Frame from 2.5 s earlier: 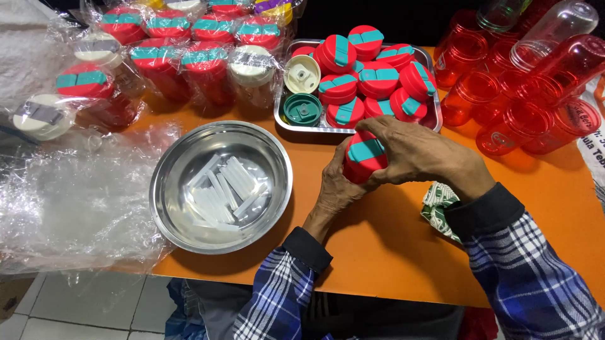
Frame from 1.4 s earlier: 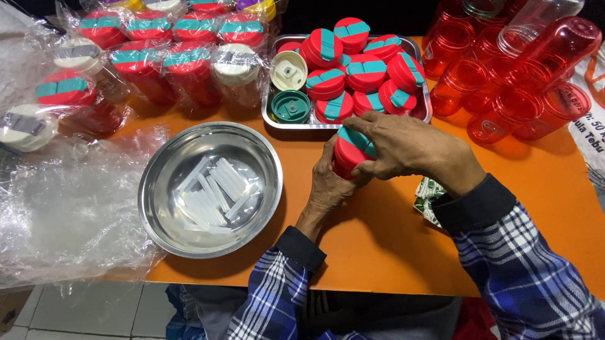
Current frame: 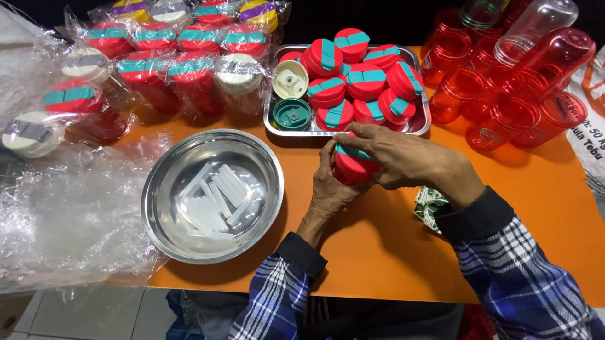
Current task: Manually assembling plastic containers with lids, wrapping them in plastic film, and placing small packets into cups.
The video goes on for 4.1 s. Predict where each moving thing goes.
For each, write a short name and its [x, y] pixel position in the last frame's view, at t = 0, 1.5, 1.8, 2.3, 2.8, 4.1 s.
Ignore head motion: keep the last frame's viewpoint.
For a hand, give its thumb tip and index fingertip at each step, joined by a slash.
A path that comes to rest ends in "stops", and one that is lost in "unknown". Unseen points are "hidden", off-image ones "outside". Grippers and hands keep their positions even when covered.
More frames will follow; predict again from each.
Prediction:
right hand: [376, 181]/[341, 137] [359, 188]/[342, 133] [352, 186]/[358, 130] [351, 188]/[375, 119] [348, 189]/[376, 134] [380, 221]/[379, 204]

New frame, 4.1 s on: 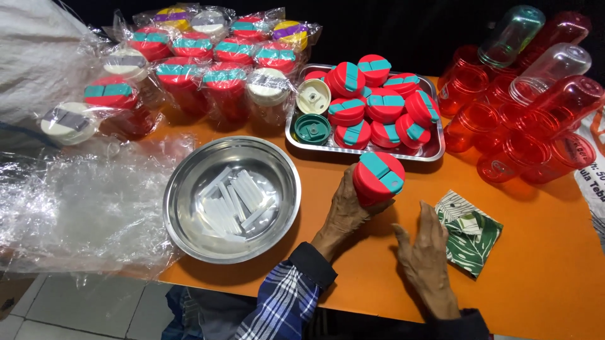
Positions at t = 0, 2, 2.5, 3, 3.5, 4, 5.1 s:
clear plastic bag: hidden hidden [66, 215] [41, 223] outside [118, 223] [361, 248]
left hand: [392, 203]/[361, 163] [152, 297]/[156, 284] [116, 221]/[107, 210] [57, 242]/[47, 228] outside [83, 277]/[131, 237] [305, 303]/[328, 266]

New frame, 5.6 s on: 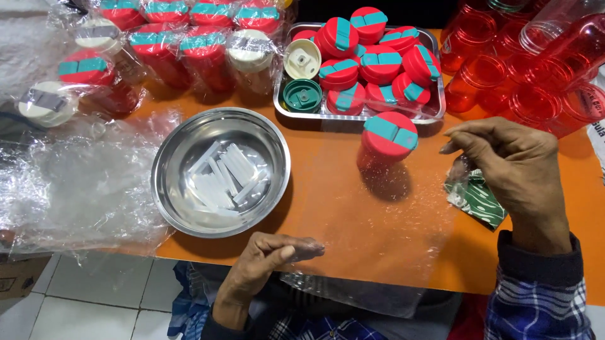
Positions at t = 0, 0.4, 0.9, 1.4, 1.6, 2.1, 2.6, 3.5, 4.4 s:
red tumbler with red and teal lid: [387, 143] [387, 143] [387, 143] [387, 143] [387, 143] [387, 143] [387, 143] [388, 140] [368, 181]
clear plastic bag: [369, 217] [366, 233] [347, 228] [343, 243] [345, 243] [347, 241] [346, 242] [346, 241] [353, 253]
left hand: [294, 252]/[316, 246] [322, 251]/[325, 221] [316, 225]/[310, 214] [339, 222]/[346, 205] [330, 218]/[346, 186] [347, 204]/[350, 205] [351, 216]/[358, 210] [353, 209]/[354, 209] [356, 222]/[315, 183]
right hand: [452, 139]/[447, 134] [410, 169]/[404, 165] [398, 197]/[394, 190] [380, 209]/[382, 204] [381, 199]/[387, 197] [384, 183]/[383, 187] [390, 180]/[391, 179] [370, 148]/[399, 98] [354, 190]/[366, 143]

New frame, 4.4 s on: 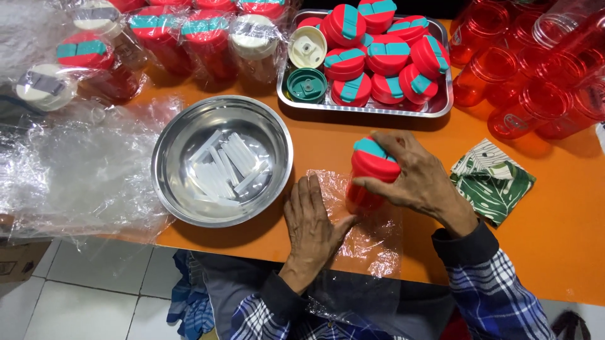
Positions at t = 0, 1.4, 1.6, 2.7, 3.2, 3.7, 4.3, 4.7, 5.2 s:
red tumbler with red and teal lid: [372, 174] [379, 176] [380, 175] [369, 155] [370, 167] [384, 162] [369, 166] [364, 173] [361, 172]
clear plastic bag: [354, 246] [362, 249] [361, 248] [360, 231] [358, 230] [376, 218] [367, 195] [368, 195] [360, 194]
left hand: [358, 215]/[317, 175] [354, 209]/[345, 193] [354, 209]/[346, 208] [370, 191]/[320, 128] [377, 197]/[312, 116] [384, 181]/[325, 112] [378, 183]/[341, 112] [367, 192]/[338, 126] [353, 191]/[329, 138]
right hand: [357, 182]/[371, 134] [363, 181]/[383, 137] [363, 182]/[385, 137] [361, 173]/[385, 102] [369, 192]/[388, 111] [373, 164]/[397, 112] [353, 178]/[374, 115] [397, 153]/[387, 119] [388, 161]/[384, 146]

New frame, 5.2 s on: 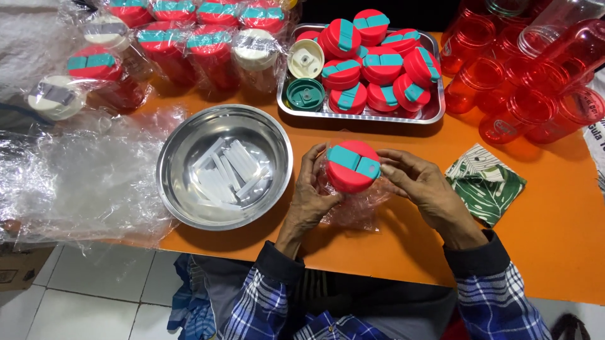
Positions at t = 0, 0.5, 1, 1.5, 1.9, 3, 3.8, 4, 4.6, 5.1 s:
red tumbler with red and teal lid: [352, 172] [350, 173] [359, 190] [359, 190] [359, 190] [359, 190] [359, 190] [337, 152] [349, 142] [374, 142]
clear plastic bag: [354, 196] [348, 193] [354, 189] [355, 178] [363, 172] [379, 153] [363, 142] [368, 134] [378, 137] [384, 140]
left hand: [348, 193]/[324, 143] [332, 166]/[320, 139] [326, 156]/[329, 147] [323, 140]/[327, 122] [345, 199]/[356, 143] [319, 125]/[330, 142] [343, 109]/[350, 109] [340, 105]/[339, 108] [345, 176]/[339, 122] [357, 187]/[342, 130]
right hand: [380, 164]/[376, 150] [373, 185]/[377, 177] [393, 167]/[389, 171] [413, 158]/[410, 161] [424, 180]/[388, 154] [437, 166]/[432, 166] [383, 142]/[373, 139] [368, 168]/[352, 145] [381, 164]/[359, 122] [376, 163]/[370, 118]

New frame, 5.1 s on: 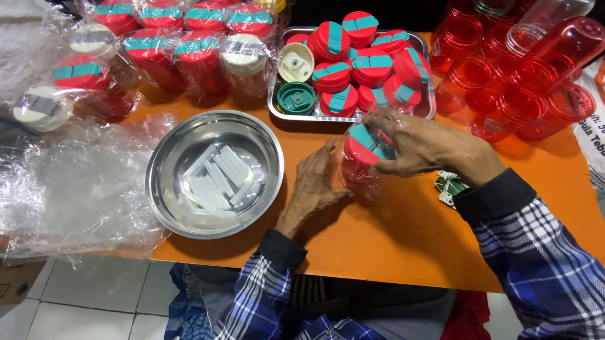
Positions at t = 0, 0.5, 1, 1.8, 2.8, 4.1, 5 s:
red tumbler with red and teal lid: [367, 154] [366, 155] [367, 161] [366, 166] [376, 168] stops
left hand: [353, 193]/[336, 137] [343, 192]/[327, 155] [348, 196]/[332, 172] [347, 185]/[333, 174] [332, 160]/[383, 119] [369, 82]/[352, 62] [353, 68]/[337, 42]
right hand: [371, 171]/[364, 126] [378, 172]/[361, 121] [387, 182]/[354, 130] [384, 192]/[350, 141] [388, 160]/[375, 158] [452, 115]/[444, 96] [442, 136]/[432, 87]

